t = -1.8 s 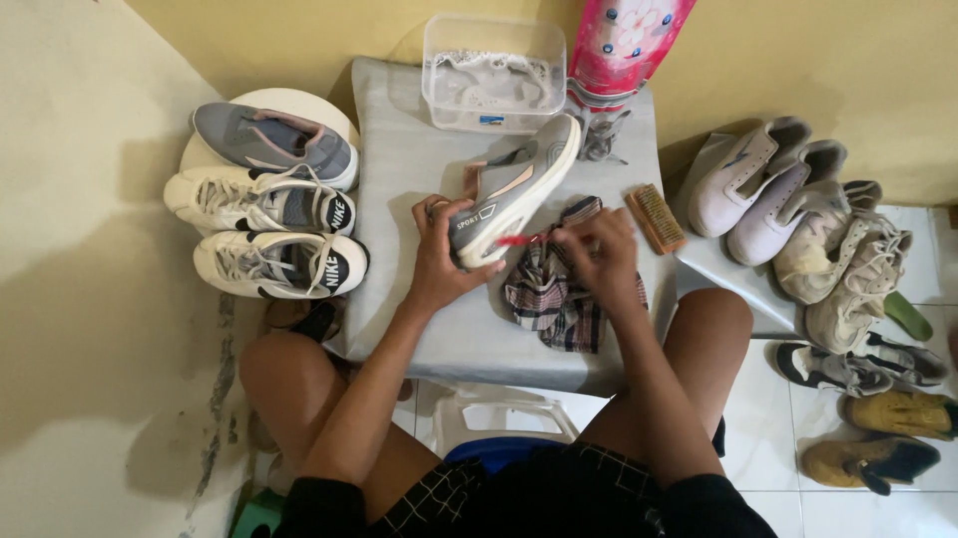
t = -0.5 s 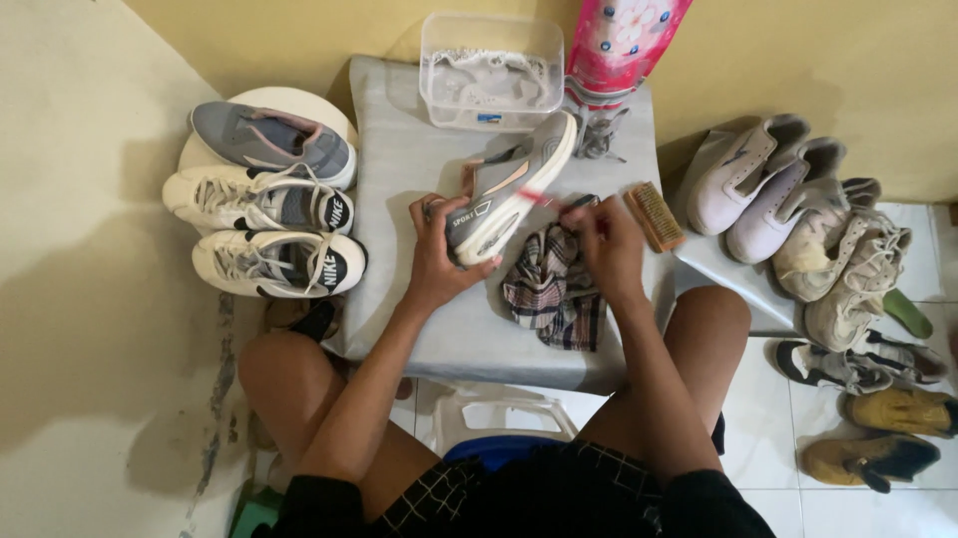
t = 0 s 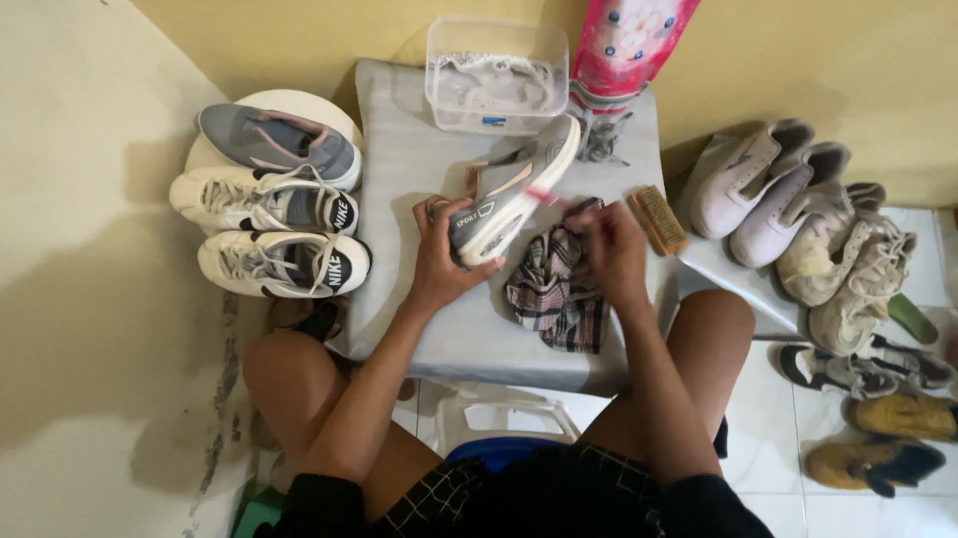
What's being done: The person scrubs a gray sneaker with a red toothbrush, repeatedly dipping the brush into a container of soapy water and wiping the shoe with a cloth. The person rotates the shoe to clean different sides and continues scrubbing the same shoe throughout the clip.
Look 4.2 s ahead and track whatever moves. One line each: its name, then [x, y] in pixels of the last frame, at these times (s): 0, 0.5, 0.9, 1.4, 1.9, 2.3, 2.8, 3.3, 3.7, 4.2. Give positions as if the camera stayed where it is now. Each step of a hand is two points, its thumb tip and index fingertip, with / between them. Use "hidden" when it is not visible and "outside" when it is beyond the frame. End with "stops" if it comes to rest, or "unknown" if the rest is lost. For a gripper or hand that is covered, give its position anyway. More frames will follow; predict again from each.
red toothbrush: [566, 208] [519, 247] [561, 211] [541, 230] [521, 250] [536, 230] [524, 251] [550, 218] [553, 216] [510, 257]
left hand: [504, 263]/[469, 205] [503, 267]/[468, 205] [503, 263]/[467, 206] [503, 265]/[467, 205] [501, 266]/[468, 205] [497, 257]/[468, 204] [485, 247]/[467, 203] [482, 240]/[470, 204] stops
right hand: [570, 219]/[573, 220] [533, 248]/[542, 248] [584, 219]/[588, 224] [553, 233]/[562, 239] [529, 250]/[542, 251] [545, 231]/[557, 237] [540, 243]/[546, 237] [561, 211]/[571, 203] [566, 210]/[576, 208] [518, 253]/[530, 242]

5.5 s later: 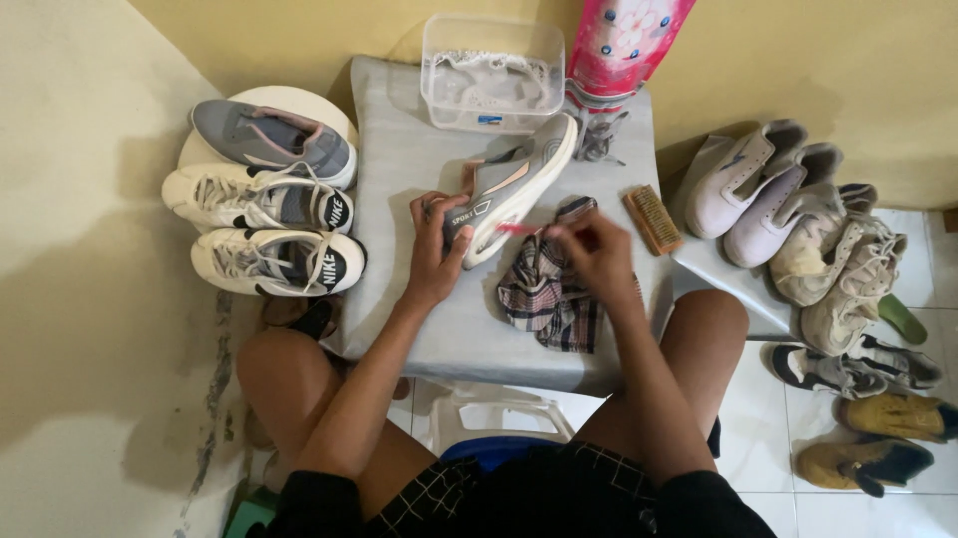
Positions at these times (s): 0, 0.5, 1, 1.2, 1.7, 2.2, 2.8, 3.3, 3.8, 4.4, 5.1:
red toothbrush: [539, 230] [520, 248] [548, 219] [517, 243] [547, 221] [517, 243] [527, 237] [560, 207] [535, 227] [544, 214] [578, 181]
left hand: [470, 227]/[468, 202] [472, 228]/[466, 203] [473, 228]/[466, 202] [472, 228]/[465, 202] [473, 230]/[464, 203] [473, 228]/[463, 202] [474, 226]/[465, 201] [474, 232]/[465, 201] [497, 252]/[466, 201] stops
right hand: [543, 234]/[563, 232] [529, 247]/[545, 242] [558, 219]/[569, 225] [525, 245]/[535, 247] [556, 220]/[567, 225] [526, 242]/[539, 246] [532, 237]/[546, 243] [573, 210]/[584, 226] [537, 228]/[549, 237] [549, 218]/[562, 228] [592, 188]/[597, 208]

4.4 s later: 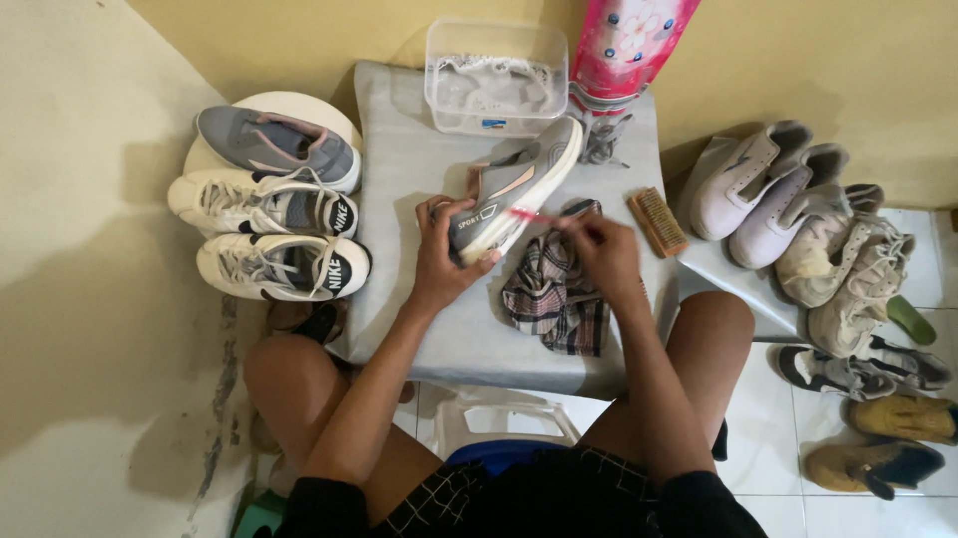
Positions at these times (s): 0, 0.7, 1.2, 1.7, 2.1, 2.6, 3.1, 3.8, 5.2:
red toothbrush: [548, 220] [583, 187] [568, 211] [554, 227] [587, 205] [540, 241] [538, 235] [543, 222] [547, 230]
left hand: [500, 255]/[470, 208] [501, 254]/[469, 206] [500, 252]/[470, 205] [504, 257]/[468, 205] [507, 264]/[469, 201] [508, 268]/[466, 199] [505, 265]/[464, 196] [504, 259]/[463, 191] [499, 250]/[459, 187]
right hand: [553, 224]/[566, 233] [597, 194]/[601, 214] [577, 212]/[583, 222] [566, 229]/[579, 237] [604, 213]/[605, 224] [553, 238]/[562, 255] [543, 240]/[555, 244] [557, 217]/[565, 221] [551, 233]/[574, 236]

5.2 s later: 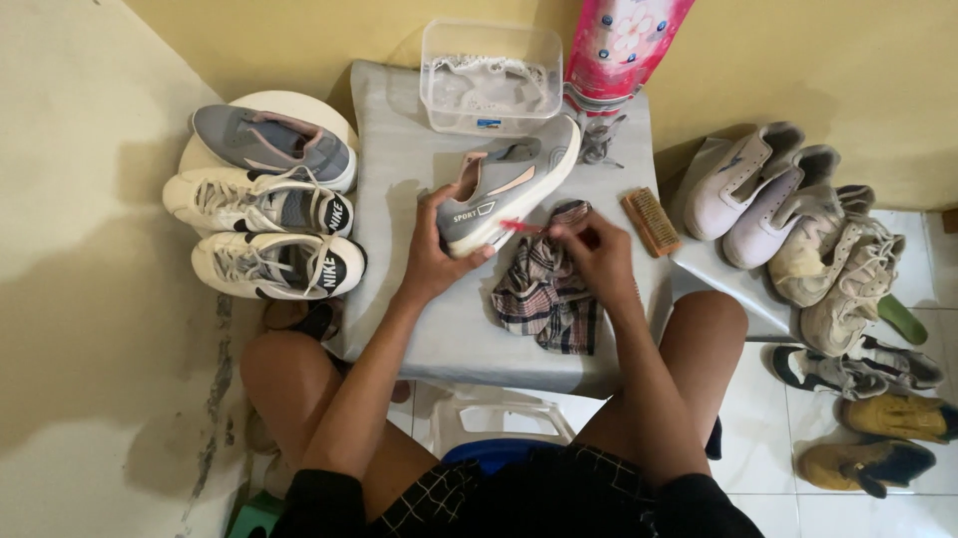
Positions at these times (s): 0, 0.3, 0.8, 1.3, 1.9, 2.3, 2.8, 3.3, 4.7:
red toothbrush: [542, 230] [535, 233] [577, 202] [552, 216] [579, 196] [579, 198] [576, 199] [545, 224] [531, 238]
right hand: [545, 233]/[569, 236] [532, 236]/[558, 244] [594, 210]/[609, 223] [559, 217]/[582, 231] [594, 202]/[608, 216] [595, 207]/[607, 216] [592, 212]/[600, 224] [556, 231]/[565, 240] [537, 242]/[548, 249]

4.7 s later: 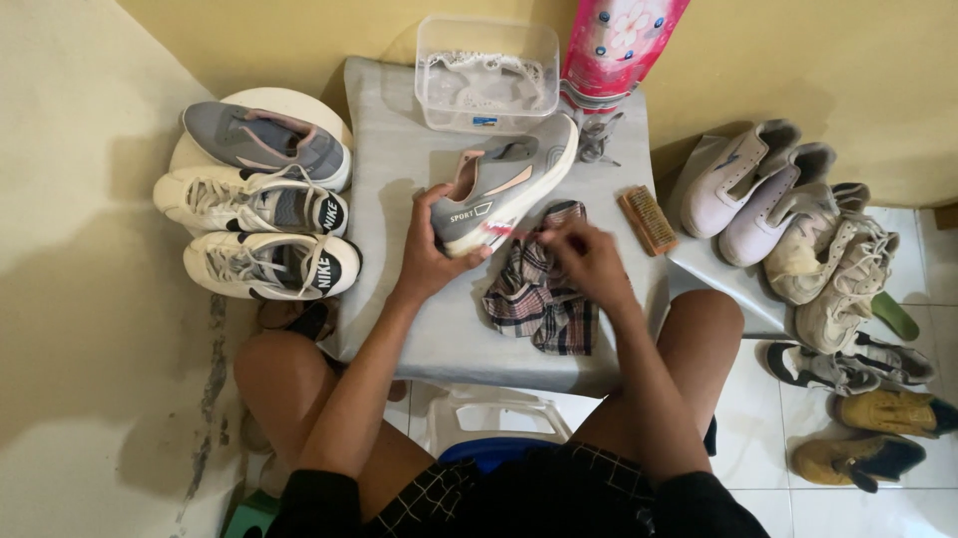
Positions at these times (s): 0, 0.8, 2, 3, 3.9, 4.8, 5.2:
gray SPORT sneaker with white sole: [504, 185] [514, 187] [479, 199] [472, 199] stops
red toothbrush: [527, 235] [560, 217] [556, 216] [541, 219] [525, 261] [521, 269] [531, 228]
left hand: [490, 251]/[447, 185] [473, 226]/[469, 199] [496, 219]/[468, 240] [439, 205]/[450, 214] [445, 211]/[446, 205] [453, 219]/[438, 196] [449, 211]/[435, 195]
right hand: [533, 238]/[544, 246] [579, 220]/[582, 232] [584, 238]/[588, 237] [578, 235]/[576, 245] [536, 251]/[552, 262] [529, 261]/[539, 258] [540, 227]/[556, 228]

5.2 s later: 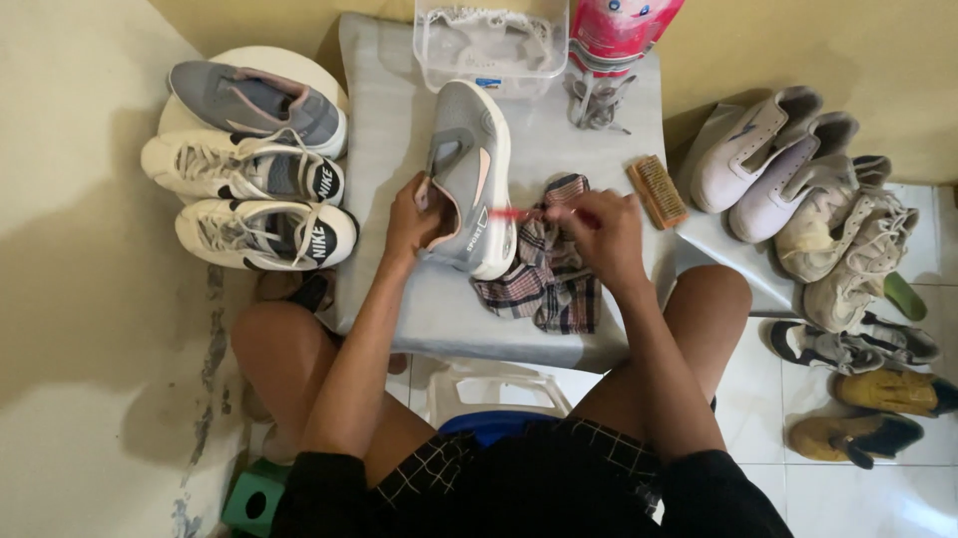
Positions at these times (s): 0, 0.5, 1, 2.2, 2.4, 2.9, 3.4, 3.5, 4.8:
red toothbrush: [534, 215] [520, 228] [528, 205] [521, 200] [506, 228] [532, 212] [543, 231] [541, 230] [561, 209]
right hand: [544, 214]/[561, 215] [530, 227]/[538, 226] [539, 206]/[549, 218] [533, 204]/[540, 210] [525, 228]/[531, 237] [549, 213]/[552, 227] [556, 218]/[561, 218] [557, 213]/[564, 218] [576, 214]/[583, 212]

